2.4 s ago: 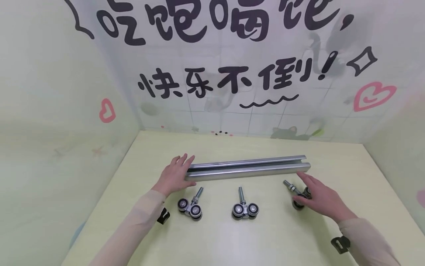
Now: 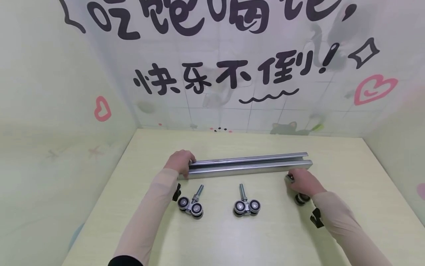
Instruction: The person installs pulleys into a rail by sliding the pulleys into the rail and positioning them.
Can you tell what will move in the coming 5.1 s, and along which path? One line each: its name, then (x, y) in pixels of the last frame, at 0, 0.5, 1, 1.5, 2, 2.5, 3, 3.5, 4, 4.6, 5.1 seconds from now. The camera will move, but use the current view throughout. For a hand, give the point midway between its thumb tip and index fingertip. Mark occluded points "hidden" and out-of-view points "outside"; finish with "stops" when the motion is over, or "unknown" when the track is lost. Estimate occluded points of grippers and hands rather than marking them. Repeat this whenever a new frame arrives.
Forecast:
right hand: (284, 182) (287, 181) (290, 179) (291, 178) (295, 179) (300, 184) stops

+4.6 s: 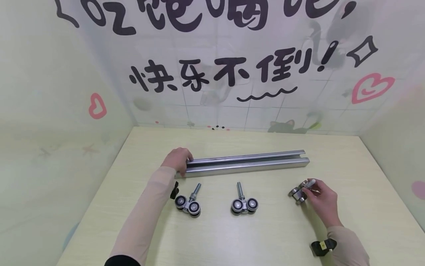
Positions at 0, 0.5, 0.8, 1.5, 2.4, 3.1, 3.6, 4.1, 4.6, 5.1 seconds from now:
metal four-wheel pulley with threaded bolt: (299, 191) (298, 190) (298, 190) (297, 190) (298, 190) (307, 181) (313, 176) (317, 172) (318, 166) (318, 163)
right hand: (299, 185) (298, 185) (298, 184) (297, 185) (298, 183) (308, 172) (314, 168) (318, 165) (318, 159) (318, 155)

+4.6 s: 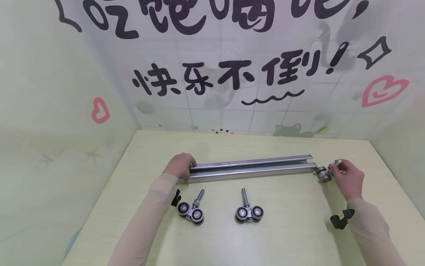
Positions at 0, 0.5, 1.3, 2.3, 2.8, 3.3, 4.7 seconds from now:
metal four-wheel pulley with threaded bolt: (326, 172) (327, 168) (319, 163) (316, 162) (314, 162) (311, 162) (300, 162)
right hand: (326, 165) (326, 160) (318, 155) (314, 153) (311, 153) (307, 155) (295, 157)

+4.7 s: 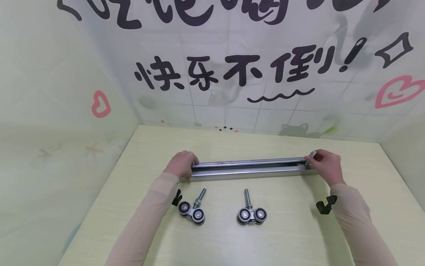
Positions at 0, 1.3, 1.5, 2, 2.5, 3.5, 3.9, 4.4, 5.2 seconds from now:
left hand: (187, 171) (187, 171) (187, 171) (187, 172) (186, 173) (188, 174) (215, 165) (275, 157) (302, 159)
right hand: (302, 158) (293, 160) (293, 160) (301, 162) (294, 167) (297, 167) (297, 167) (297, 166) (300, 168)

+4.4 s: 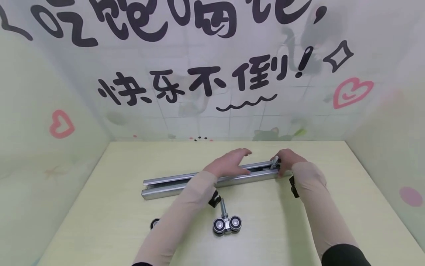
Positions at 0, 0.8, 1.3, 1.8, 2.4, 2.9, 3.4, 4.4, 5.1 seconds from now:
metal four-wheel pulley with threaded bolt: (274, 164) (275, 163) (275, 163) (274, 163) (274, 163) (272, 164) (267, 164) (257, 166) (253, 167)
left hand: (244, 162) (272, 161) (273, 163) (271, 163) (270, 164) (267, 164) (263, 165) (253, 167) (248, 168)

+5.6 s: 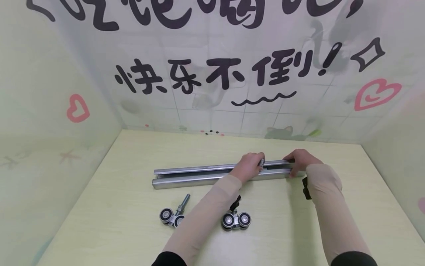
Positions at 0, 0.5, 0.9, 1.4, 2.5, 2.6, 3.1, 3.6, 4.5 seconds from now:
metal four-wheel pulley with threaded bolt: (260, 165) (256, 165) (250, 166) (243, 166) (230, 167) (229, 167) (223, 168) (217, 168) (204, 169)
left hand: (257, 166) (251, 166) (246, 167) (239, 168) (227, 168) (225, 169) (219, 169) (213, 170) (200, 170)

